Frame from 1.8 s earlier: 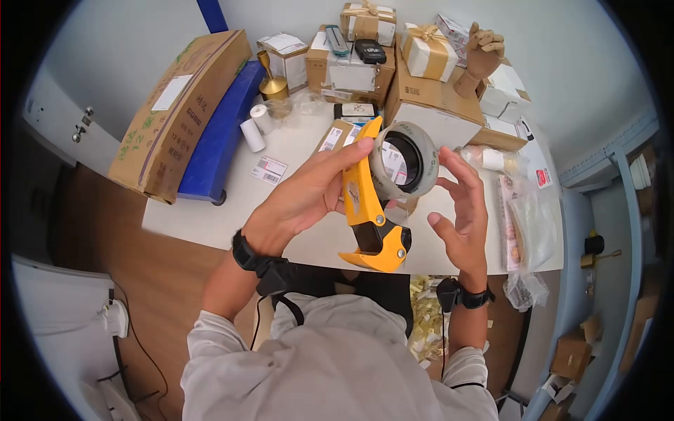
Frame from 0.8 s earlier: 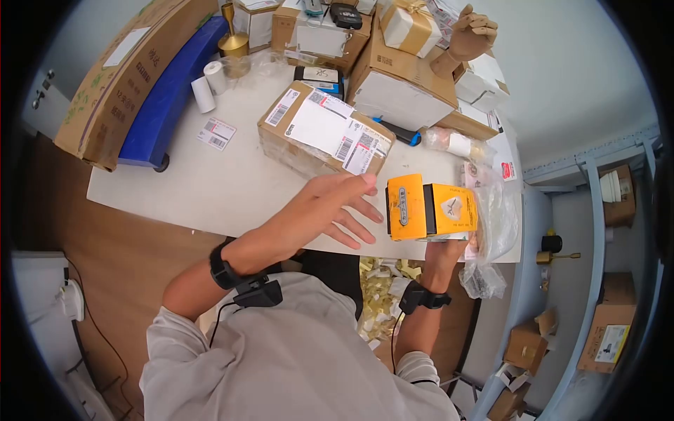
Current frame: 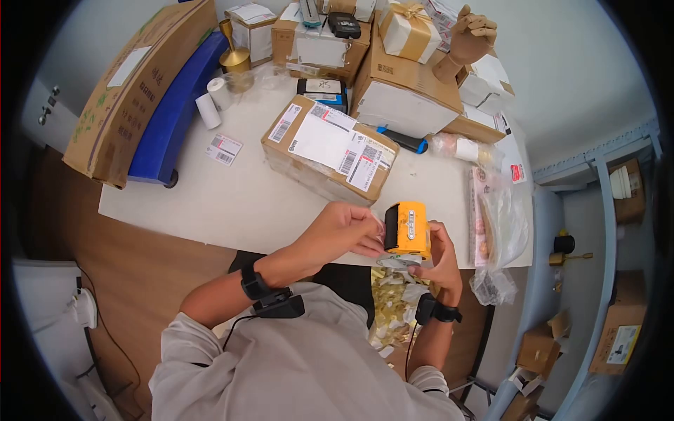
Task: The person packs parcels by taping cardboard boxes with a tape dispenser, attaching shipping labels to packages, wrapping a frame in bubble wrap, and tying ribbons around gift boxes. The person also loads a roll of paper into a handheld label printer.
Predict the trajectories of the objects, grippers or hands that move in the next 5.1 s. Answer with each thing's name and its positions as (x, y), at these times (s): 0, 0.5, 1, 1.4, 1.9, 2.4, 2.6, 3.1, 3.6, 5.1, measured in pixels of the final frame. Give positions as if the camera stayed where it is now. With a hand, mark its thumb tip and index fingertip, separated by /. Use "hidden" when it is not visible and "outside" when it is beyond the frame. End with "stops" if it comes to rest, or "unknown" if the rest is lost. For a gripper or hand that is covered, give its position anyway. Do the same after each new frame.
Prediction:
yellow tape dispenser: (408, 234) (394, 252) (387, 257) (377, 258) (374, 270) (403, 248) (414, 240) (420, 218) (419, 180) (392, 181)
cardboard parcel with shipping labels: (329, 149) (329, 149) (329, 149) (329, 149) (329, 149) (329, 149) (344, 156) (328, 179) (329, 187) hidden
left hand: (375, 228)/(382, 235) (361, 247)/(366, 247) (353, 257)/(357, 250) (331, 264)/(341, 251) (311, 263)/(324, 254) (338, 228)/(347, 151) (317, 178)/(363, 110) (339, 184)/(298, 137) (353, 145)/(360, 136) unknown
right hand: (409, 271)/(420, 227) (393, 259)/(403, 229) (394, 260)/(402, 230) (391, 258)/(392, 229) (384, 284)/(390, 243) (396, 270)/(419, 233) (400, 264)/(429, 229) (408, 242)/(437, 212) (416, 208)/(432, 173) (383, 209)/(387, 157)

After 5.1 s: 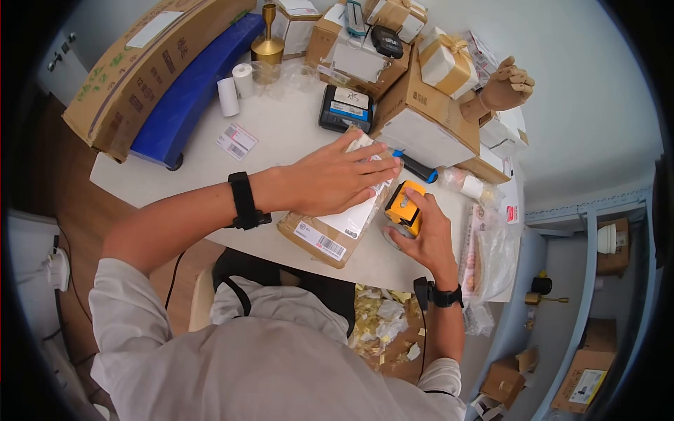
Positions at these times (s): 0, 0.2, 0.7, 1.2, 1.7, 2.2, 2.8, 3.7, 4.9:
yellow tape dispenser: (405, 209) (410, 215) (420, 218) (415, 220) (419, 218) (450, 240) (438, 255) (426, 249) (391, 225)
cardboard parcel with shipping labels: hidden (343, 215) (342, 215) (343, 216) (342, 212) (339, 208) (352, 192) (358, 163) (345, 162)
right hand: (391, 234)/(407, 187) (402, 240)/(414, 197) (425, 245)/(420, 197) (428, 244)/(416, 197) (433, 242)/(412, 191) (452, 264)/(456, 213) (432, 279)/(450, 231) (420, 273)/(442, 224) (399, 253)/(388, 208)

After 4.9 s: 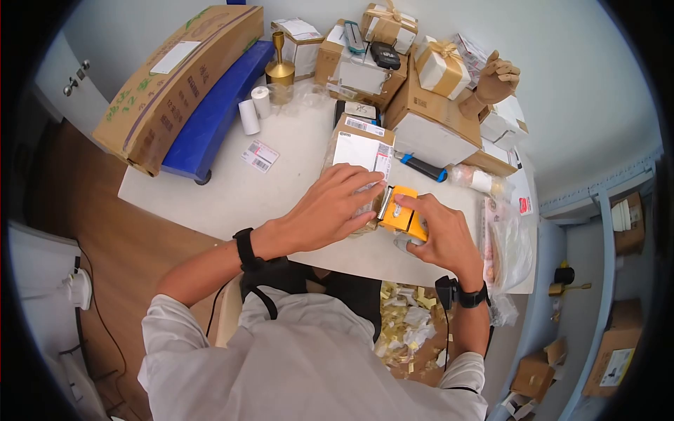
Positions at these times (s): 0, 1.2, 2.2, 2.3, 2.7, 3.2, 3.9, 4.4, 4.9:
yellow tape dispenser: (404, 216) (414, 231) (436, 231) (436, 237) (435, 238) (435, 225) (444, 220) (410, 169) (380, 105)
cardboard parcel with shipping labels: (358, 164) (360, 168) (361, 169) (361, 167) (362, 167) (372, 167) (375, 196) stops
left hand: (369, 214)/(383, 188) (349, 231)/(373, 208) (356, 231)/(380, 204) (362, 233)/(385, 215) (374, 242)/(366, 222) (370, 236)/(378, 216) (411, 263)/(419, 196) (388, 187)/(392, 166) (381, 151)/(375, 145)
right hand: (414, 243)/(400, 200) (421, 255)/(411, 212) (442, 255)/(430, 206) (441, 262)/(432, 213) (431, 261)/(442, 211) (426, 243)/(451, 196) (429, 248)/(475, 182) (448, 201)/(408, 186) (388, 176)/(410, 144)

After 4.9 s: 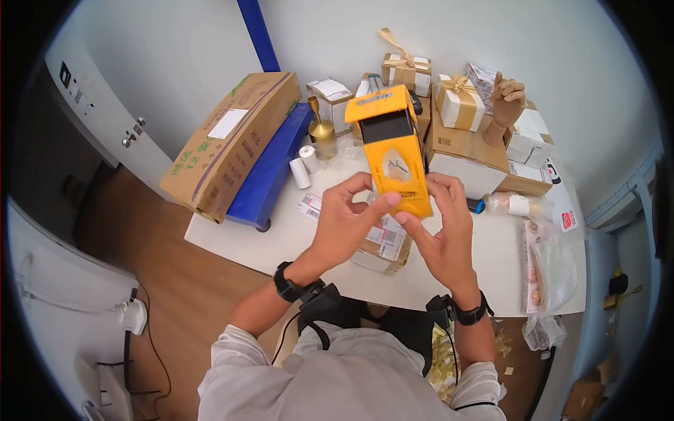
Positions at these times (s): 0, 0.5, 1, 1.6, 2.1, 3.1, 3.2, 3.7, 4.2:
yellow tape dispenser: (393, 156) (211, 113) (199, 138) (195, 144) stops
cardboard parcel with shipping labels: (383, 242) (383, 242) (412, 220) (440, 235) (407, 225) stops
shipping label sheet with yellow backing: (310, 206) (310, 206) (310, 206) (310, 206) (318, 204) (377, 224) (378, 225) (387, 222) (479, 192)
shipping label sheet with barcodes: hidden hidden hidden hidden hidden hidden hidden (380, 241) (354, 211)
left hand: (395, 194)/(394, 189) (200, 133)/(188, 123) (186, 151)/(175, 138) (401, 236)/(406, 197) (326, 200)/(318, 184) (376, 218)/(384, 212) (368, 209)/(383, 214) (375, 223)/(387, 219) (338, 202)/(355, 204)
right hand: (404, 213)/(421, 184) (432, 244)/(446, 224) (438, 262)/(432, 236) (430, 271)/(443, 227) (442, 266)/(464, 222) (378, 247)/(384, 223) (384, 248)/(390, 224) (397, 234)/(401, 225) (490, 194)/(479, 202)

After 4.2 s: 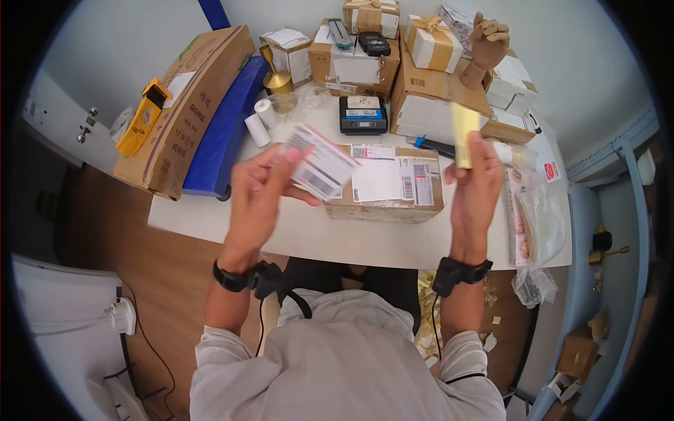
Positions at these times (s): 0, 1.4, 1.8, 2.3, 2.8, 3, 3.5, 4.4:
shipping label sheet with yellow backing: (464, 135) (414, 214) (420, 210) (418, 204) (418, 205) (418, 206) (418, 208) (411, 219)
shipping label sheet with barcodes: (319, 163) (289, 172) stops
left hand: (296, 154)/(319, 155) (388, 200)/(391, 206) (402, 210)/(399, 210) (393, 200)/(391, 200) (387, 207)/(386, 204) (389, 210)/(384, 204) (389, 209)/(389, 208) (394, 215)/(394, 223)
right hand: (479, 137)/(465, 147) (409, 203)/(407, 195) (405, 206)/(408, 198) (403, 199)/(406, 190) (402, 203)/(405, 190) (400, 207)/(401, 194) (406, 208)/(406, 193) (404, 224)/(405, 208)

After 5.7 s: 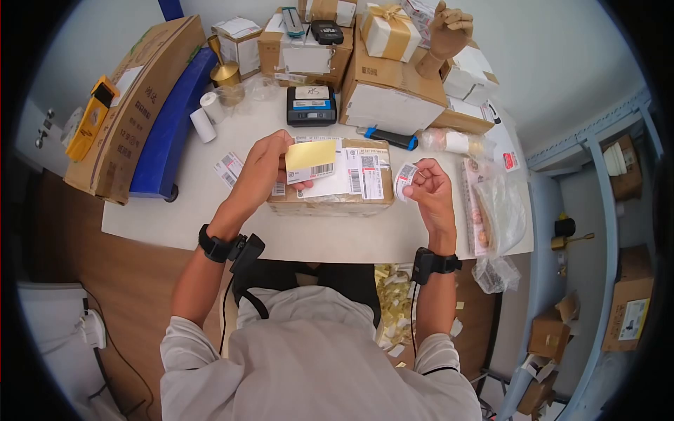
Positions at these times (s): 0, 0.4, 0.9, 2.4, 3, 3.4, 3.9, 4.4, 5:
cardboard parcel with shipping labels: (333, 177) (333, 177) (333, 177) (339, 181) (341, 180) (350, 181) (349, 181) (354, 183) (354, 183)
shipping label sheet with yellow backing: (311, 161) (311, 161) (311, 161) (313, 162) (314, 161) (314, 162) (311, 160) (332, 178) (335, 180)
small barcode sticker: (404, 181) (393, 177) (389, 178) hidden (385, 184) (391, 185) (385, 180) (397, 181) hidden
left hand: (282, 138)/(296, 156) (284, 138)/(296, 156) (284, 137)/(295, 156) (284, 131)/(297, 155) (285, 136)/(295, 155) (287, 141)/(294, 157) (283, 141)/(292, 155) (300, 156)/(306, 169) (321, 201)/(326, 171)
right hand: (404, 188)/(415, 167) (392, 188)/(402, 162) (390, 191)/(401, 162) unknown

